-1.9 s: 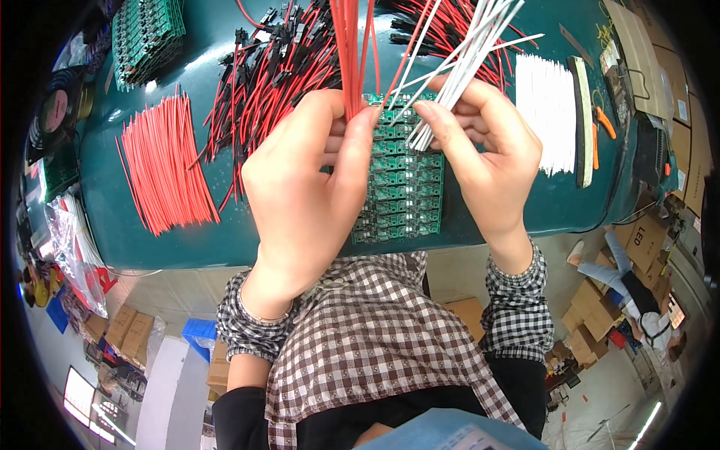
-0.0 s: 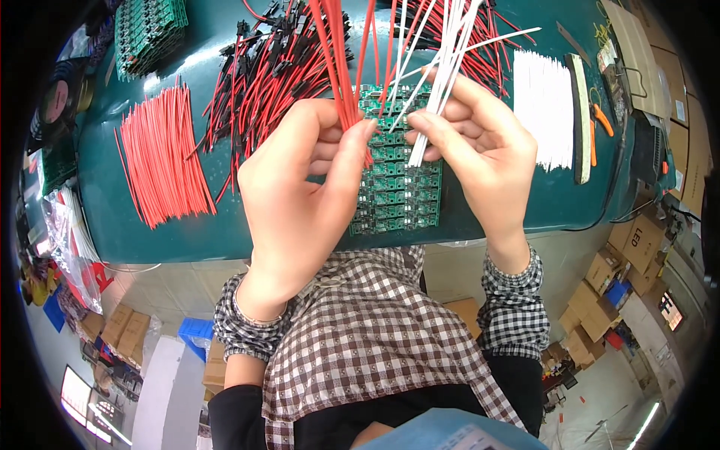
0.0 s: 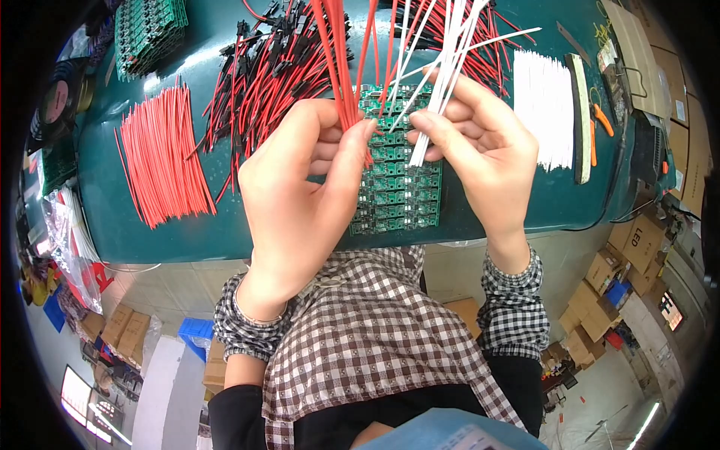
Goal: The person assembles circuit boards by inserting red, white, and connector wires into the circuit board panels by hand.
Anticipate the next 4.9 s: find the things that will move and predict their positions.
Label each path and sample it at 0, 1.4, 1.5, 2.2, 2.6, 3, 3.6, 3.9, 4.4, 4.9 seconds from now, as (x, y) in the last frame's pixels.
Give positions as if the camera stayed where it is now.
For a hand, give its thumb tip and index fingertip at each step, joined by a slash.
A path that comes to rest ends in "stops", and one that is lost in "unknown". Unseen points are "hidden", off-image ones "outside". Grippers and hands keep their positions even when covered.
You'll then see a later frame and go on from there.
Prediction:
bunch of red wires: (341, 73) (313, 87) (313, 86) (335, 80) (342, 77) (366, 72) (381, 84) (329, 104) (335, 101) (359, 95)
bunch of white wires: (443, 79) (476, 113) (480, 118) (471, 115) (466, 94) (480, 98) (483, 110) (486, 136) (482, 137) (469, 109)
left hand: (360, 128)/(349, 120) (343, 134)/(338, 123) (348, 140)/(339, 130) (359, 139)/(350, 131) (359, 137)/(348, 130) (368, 135)/(357, 129) (365, 147)/(362, 130) (357, 156)/(342, 155) (360, 156)/(347, 152) (365, 153)/(354, 146)
right hand: (418, 119)/(428, 74) (426, 130)/(435, 117) (426, 131)/(438, 121) (415, 137)/(429, 118) (418, 130)/(436, 100) (431, 127)/(442, 108) (438, 126)/(445, 109) (428, 146)/(443, 132) (421, 147)/(438, 136) (418, 147)/(436, 121)

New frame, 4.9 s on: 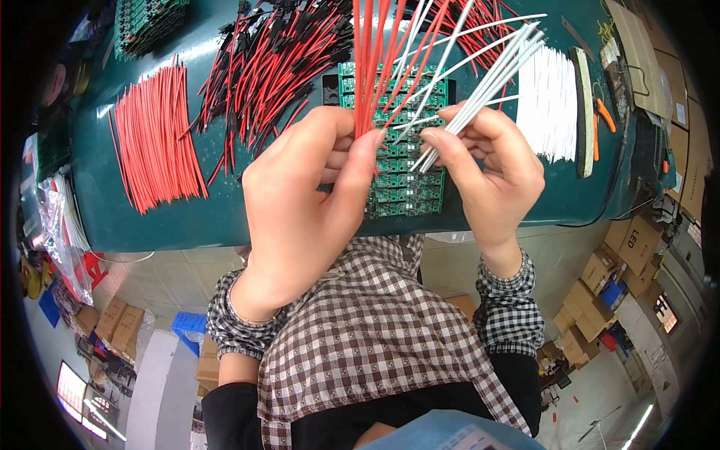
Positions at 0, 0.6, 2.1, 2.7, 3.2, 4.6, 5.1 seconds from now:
bunch of red wires: (367, 79) (395, 83) (347, 100) (352, 112) (396, 63) hidden hidden
bunch of white wires: (478, 99) (496, 137) (465, 107) (576, 142) hidden hidden hidden
red and black connector wire: hidden hidden hidden hidden hidden (301, 7) (203, 57)
red and black connector wire: hidden hidden hidden hidden hidden outside (571, 142)
left hand: (371, 138)/(360, 131) (366, 143)/(370, 116) (368, 153)/(354, 147) (359, 163)/(353, 151) (371, 140)/(366, 127) (313, 35)/(296, 29) (157, 32)/(181, 26)
right hand: (424, 135)/(444, 110) (419, 153)/(443, 141) (411, 152)/(437, 122) (547, 149)/(557, 135) (447, 99)/(452, 96) outside (536, 111)/(525, 69)

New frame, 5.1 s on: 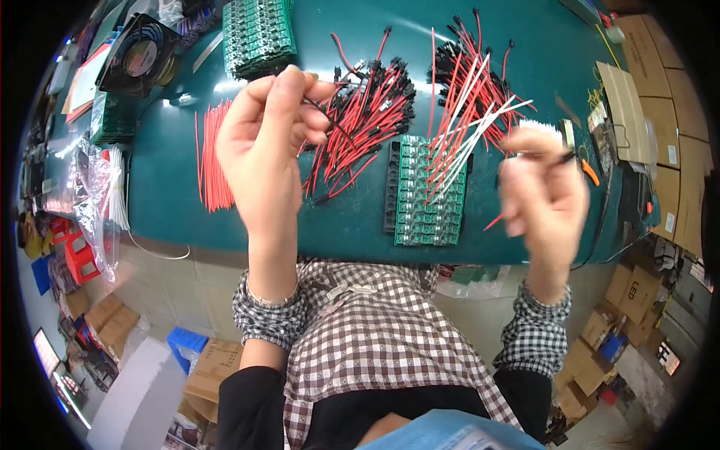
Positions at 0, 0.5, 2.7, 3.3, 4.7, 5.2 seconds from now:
red and black connector wire: (321, 110) (373, 185) (358, 122) (384, 120) (388, 113) (388, 113)
red and black connector wire: (533, 186) (452, 221) (472, 217) (469, 217) (525, 175) (467, 137)
left hand: (295, 80)/(305, 81) (393, 205)/(391, 193) (370, 138)/(365, 133) (382, 135)/(374, 132) (435, 214)/(453, 184) (435, 205)/(428, 157)
right hand: (511, 169)/(507, 144) (417, 217)/(410, 222) (439, 209)/(431, 207) (439, 208)/(429, 207) (512, 177)/(501, 169) (461, 142)/(451, 142)

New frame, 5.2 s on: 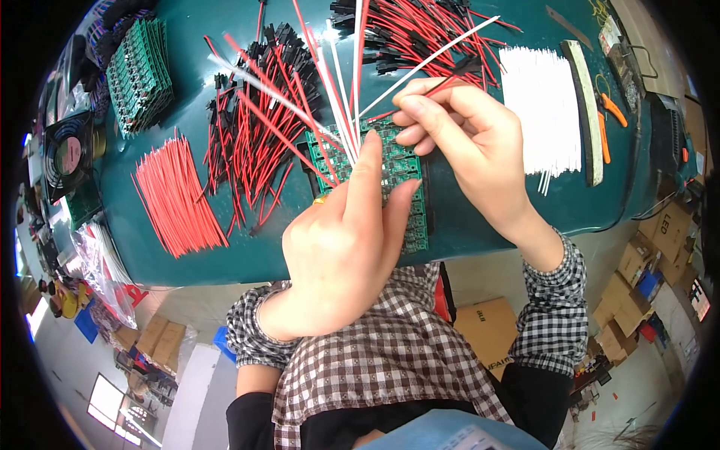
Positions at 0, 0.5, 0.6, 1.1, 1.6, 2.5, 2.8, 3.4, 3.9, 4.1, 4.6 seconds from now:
red and black connector wire: (425, 93) (421, 95) (420, 95) (408, 96) (392, 91) hidden hidden hidden hidden hidden hidden
red and black connector wire: hidden hidden hidden hidden hidden hidden hidden (256, 94) (193, 152) (242, 167) (284, 187)
red and black connector wire: hidden hidden hidden hidden hidden hidden hidden outside (505, 40) (524, 70) (431, 87)
left hand: (403, 193)/(374, 136) (398, 193)/(379, 135) (398, 192)/(380, 135) (401, 194)/(373, 138) (401, 194)/(375, 138) (410, 200)/(389, 144) (418, 214)/(418, 163) (263, 101)/(258, 104) (198, 152)/(187, 136) (249, 170)/(243, 157) (304, 191)/(298, 190)
right hand: (415, 104)/(404, 104) (410, 107)/(401, 100) (408, 107)/(400, 99) (399, 111)/(398, 105) (386, 115)/(397, 105) (416, 90)/(418, 83) outside outside (493, 49)/(484, 34) (507, 83)/(499, 70) (410, 107)/(402, 100)

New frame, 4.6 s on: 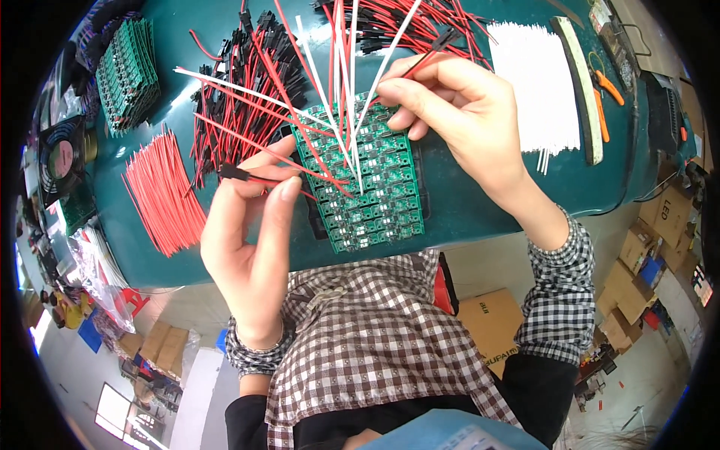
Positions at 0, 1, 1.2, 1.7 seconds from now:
red and black connector wire: (414, 67) (398, 76) (394, 78) (375, 77)
left hand: (287, 184)/(280, 184) (297, 186)/(295, 177) (293, 180)/(292, 174) (294, 170)/(293, 163)
right hand: (393, 89)/(384, 84) (383, 95)/(370, 91) (378, 96)/(368, 89) (366, 105)/(366, 85)

